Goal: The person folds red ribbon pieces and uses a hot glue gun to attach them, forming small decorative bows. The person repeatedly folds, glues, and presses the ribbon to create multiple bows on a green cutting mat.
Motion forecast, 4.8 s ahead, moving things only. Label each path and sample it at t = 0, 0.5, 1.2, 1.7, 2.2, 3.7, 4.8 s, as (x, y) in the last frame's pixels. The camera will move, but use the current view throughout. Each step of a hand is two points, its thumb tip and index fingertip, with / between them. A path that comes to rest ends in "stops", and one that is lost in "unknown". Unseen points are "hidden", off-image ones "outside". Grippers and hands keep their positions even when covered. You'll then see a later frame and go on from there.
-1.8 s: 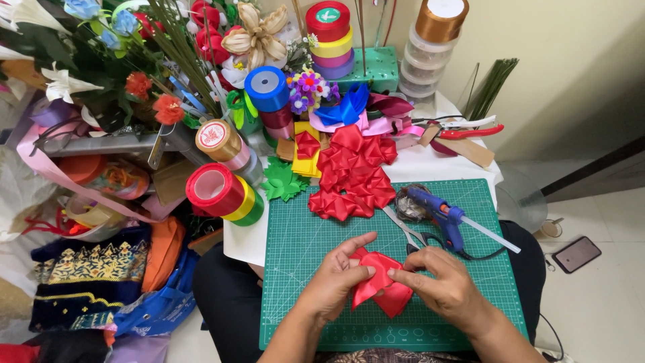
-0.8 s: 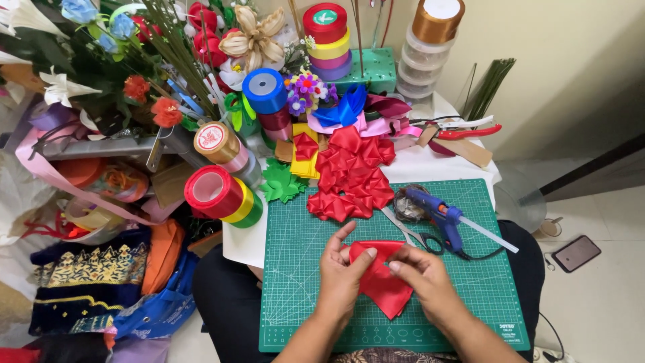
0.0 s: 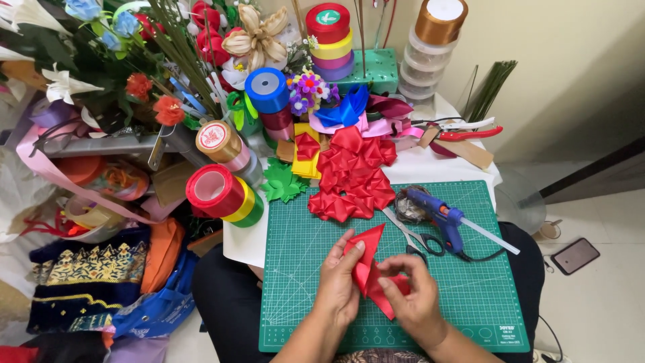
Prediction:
red satin ribbon piece: (366, 254) (381, 248) (360, 238) (346, 233) (345, 231) (349, 231) (355, 235)
blue hot glue gun: (441, 213) (441, 213) (441, 213) (447, 231) (415, 280) (416, 279) (429, 267)
left hand: (361, 245)/(352, 230) (381, 260)/(363, 236) (360, 251)/(343, 227) (347, 245)/(330, 220) (345, 245)/(326, 220) (351, 248)/(342, 235) (357, 251)/(347, 237)
right hand: (383, 280)/(389, 264) (388, 261)/(399, 251) (458, 241)/(476, 228) (435, 245)/(442, 229) (411, 288)/(411, 278) (410, 288)/(412, 283) (420, 278)/(424, 267)

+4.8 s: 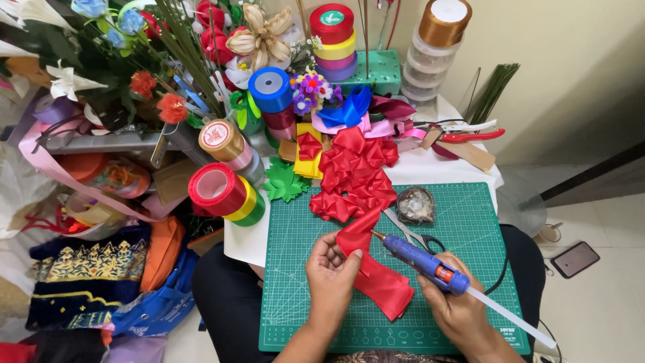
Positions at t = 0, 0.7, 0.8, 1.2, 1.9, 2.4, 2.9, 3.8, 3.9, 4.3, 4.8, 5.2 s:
red satin ribbon piece: (357, 235) (354, 234) (352, 234) (354, 234) (361, 232) (368, 239) (369, 240) (382, 248) (382, 249) (384, 252) stops
blue hot glue gun: (430, 267) (428, 254) (438, 240) (446, 212) stops
left hand: (358, 251)/(348, 237) (356, 249)/(344, 235) (354, 248)/(343, 236) (357, 248)/(347, 235) (363, 246)/(350, 234) (370, 253)/(356, 239) (372, 255)/(354, 237) (381, 265)/(365, 238) (387, 269)/(366, 237) (379, 267)/(365, 236) (378, 266)/(364, 237) (381, 271)/(370, 238)
right hand: (421, 278)/(425, 268) (419, 264)/(423, 263) (427, 251)/(433, 249) (435, 219)/(441, 220) (419, 274)/(427, 267) (380, 276)/(379, 264) (382, 260)/(384, 264) (381, 267)/(384, 263) (383, 266)/(381, 261) (386, 269)/(384, 266) (392, 263)/(382, 253) (401, 245)/(405, 226)

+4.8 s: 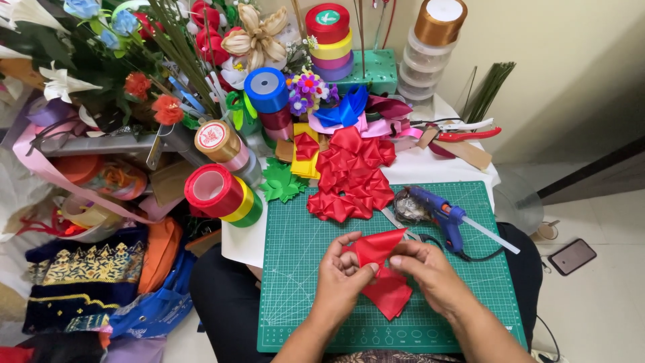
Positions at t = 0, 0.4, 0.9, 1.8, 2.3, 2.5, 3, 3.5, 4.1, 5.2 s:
red satin ribbon piece: (378, 250) (379, 253) (375, 262) (373, 264) (377, 270) (376, 272) (377, 281) (377, 281) (377, 280) (373, 272)
left hand: (376, 265)/(362, 236) (379, 270)/(367, 237) (380, 263)/(368, 234) (379, 264)/(380, 255) (379, 263)/(380, 263) (376, 263)/(378, 262) (378, 268)/(376, 253) (377, 268)/(369, 244) (374, 266)/(366, 245) (383, 267)/(361, 238)
right hand: (390, 262)/(380, 252) (399, 243)/(402, 225) (385, 260)/(386, 241) (388, 255)/(392, 240) (386, 260)/(390, 248) (391, 266)/(388, 256) (393, 278)/(391, 268) (393, 280)/(391, 272) (403, 278)/(389, 274) (389, 273)/(389, 276)

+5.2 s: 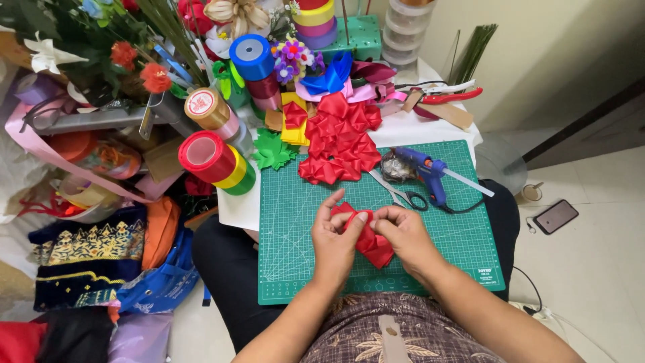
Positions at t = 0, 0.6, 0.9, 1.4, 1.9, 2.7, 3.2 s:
left hand: (364, 214)/(344, 191) (366, 220)/(340, 191) (354, 214)/(329, 190) (361, 217)/(334, 192) (372, 229)/(346, 197) (364, 233)/(351, 203) (360, 227)/(341, 199)

